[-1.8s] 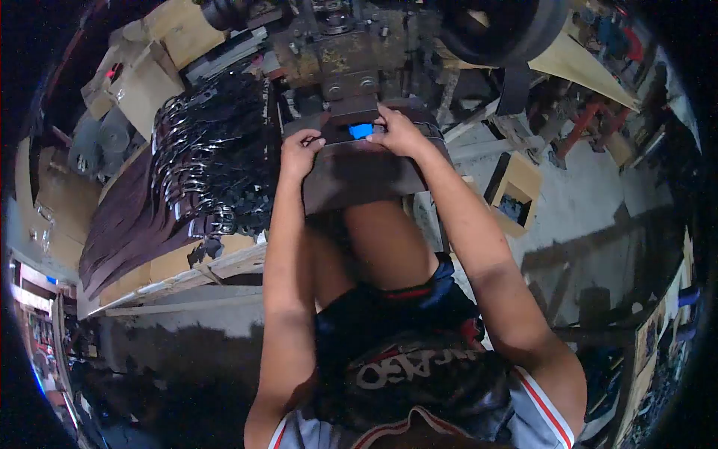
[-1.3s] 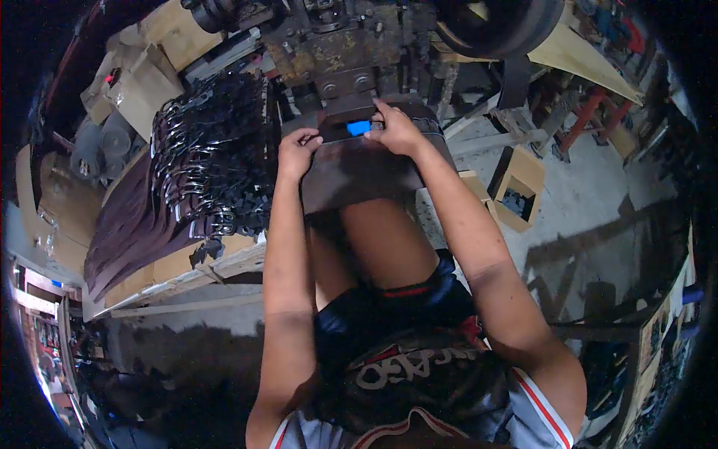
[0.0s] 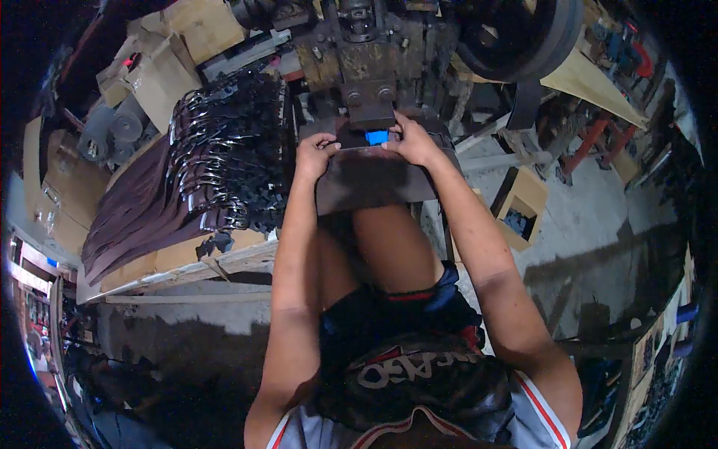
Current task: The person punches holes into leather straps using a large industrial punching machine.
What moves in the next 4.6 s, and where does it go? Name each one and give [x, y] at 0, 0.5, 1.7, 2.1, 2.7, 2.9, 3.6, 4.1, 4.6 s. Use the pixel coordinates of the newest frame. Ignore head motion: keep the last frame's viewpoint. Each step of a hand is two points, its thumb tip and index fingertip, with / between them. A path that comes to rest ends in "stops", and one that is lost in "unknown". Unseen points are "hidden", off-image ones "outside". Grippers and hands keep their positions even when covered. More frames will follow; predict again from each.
blue cutting die: [377, 137] [378, 136] [459, 136] [438, 178] [476, 179] [544, 205] [537, 218] [460, 171] [377, 139]
small gray leather cutout: hidden hidden [450, 138] [431, 181] [433, 204] [480, 222] hidden hidden hidden
left hand: [338, 147]/[333, 140] [340, 146]/[335, 140] [332, 147]/[327, 139] [389, 179]/[389, 156] [434, 207]/[429, 196] [482, 226]/[481, 214] [320, 151]/[312, 143] [346, 143]/[344, 137] [350, 144]/[348, 137]
right hand: [384, 146]/[392, 111] [374, 246]/[369, 232] [466, 137]/[454, 139] [459, 177]/[427, 176] [490, 185]/[462, 177] [551, 212]/[533, 208] [540, 223]/[532, 217] [458, 178]/[463, 162] [379, 145]/[383, 122]

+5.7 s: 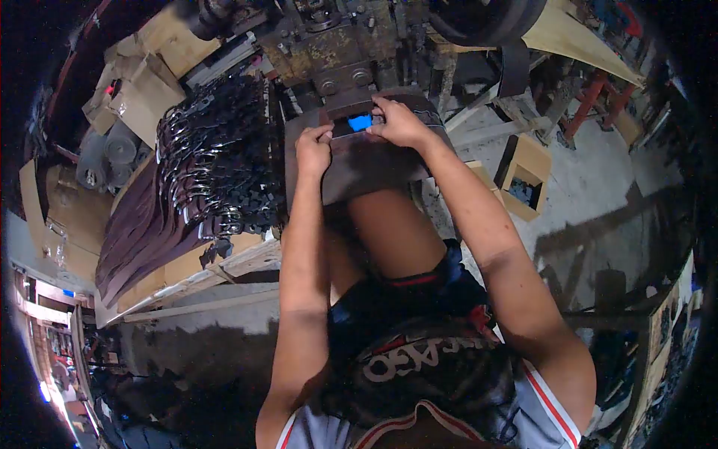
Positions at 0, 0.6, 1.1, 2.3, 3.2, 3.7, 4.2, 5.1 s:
blue cutting die: [360, 122] [361, 122] [361, 123] [361, 124] [361, 124] [361, 122] [426, 127] [432, 151]
small gray leather cutout: hidden hidden hidden hidden hidden hidden [416, 132] [422, 155]
right hand: [373, 128]/[375, 97] [371, 131]/[375, 98] [374, 123]/[376, 89] [369, 234]/[359, 216] [374, 233]/[366, 219] [364, 127]/[361, 103] [435, 127]/[419, 130] [438, 157]/[424, 149]

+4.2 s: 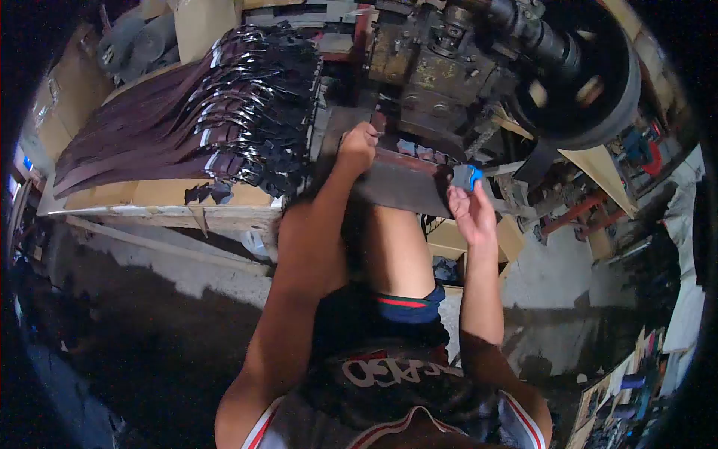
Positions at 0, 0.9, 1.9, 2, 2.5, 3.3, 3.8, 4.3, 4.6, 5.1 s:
blue cutting die: [469, 177] [466, 199] [403, 146] [404, 146] [404, 148] [406, 147] [402, 145] [487, 201] [491, 213] [492, 236]
dark leather strip with cutouts: [417, 152] [425, 160] [421, 151] [423, 151] [422, 155] [421, 157] [428, 156] [431, 159] stops
small gray leather cutout: [460, 177] [457, 198] hidden hidden hidden hidden hidden [480, 201] [486, 218] [490, 236]
left hand: [371, 135]/[372, 135] [388, 148]/[385, 145] [381, 156]/[381, 148] [380, 156]/[381, 148] [379, 155]/[386, 145] [384, 155]/[389, 147] [384, 156]/[389, 147] [393, 151]/[397, 136] [484, 225]/[500, 202] [485, 241]/[498, 223]
right hand: [478, 181]/[462, 177] [471, 206]/[460, 194] [405, 161]/[415, 140] [407, 162]/[416, 142] [409, 165]/[418, 140] [419, 168]/[441, 136] [403, 161]/[420, 137] [495, 209]/[480, 195] [499, 226]/[483, 208] [501, 244]/[487, 231]

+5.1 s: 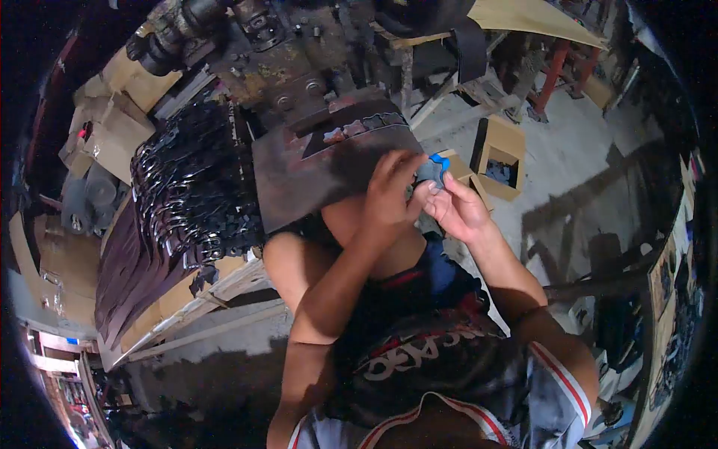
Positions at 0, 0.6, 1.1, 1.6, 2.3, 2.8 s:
blue cutting die: [438, 168] [428, 177] [423, 178] [423, 181] [425, 177] [420, 184]
small gray leather cutout: [430, 173] [417, 180] [411, 181] [410, 184] [412, 184] [408, 190]
left hand: [425, 183]/[425, 156] [419, 194]/[410, 169] [410, 195]/[408, 165] [409, 194]/[405, 171] [411, 193]/[407, 170] [403, 196]/[404, 177]
right hand: [451, 172]/[429, 168] [440, 180]/[421, 178] [433, 182]/[418, 182] [432, 183]/[414, 183] [436, 182]/[416, 177] [430, 192]/[411, 182]

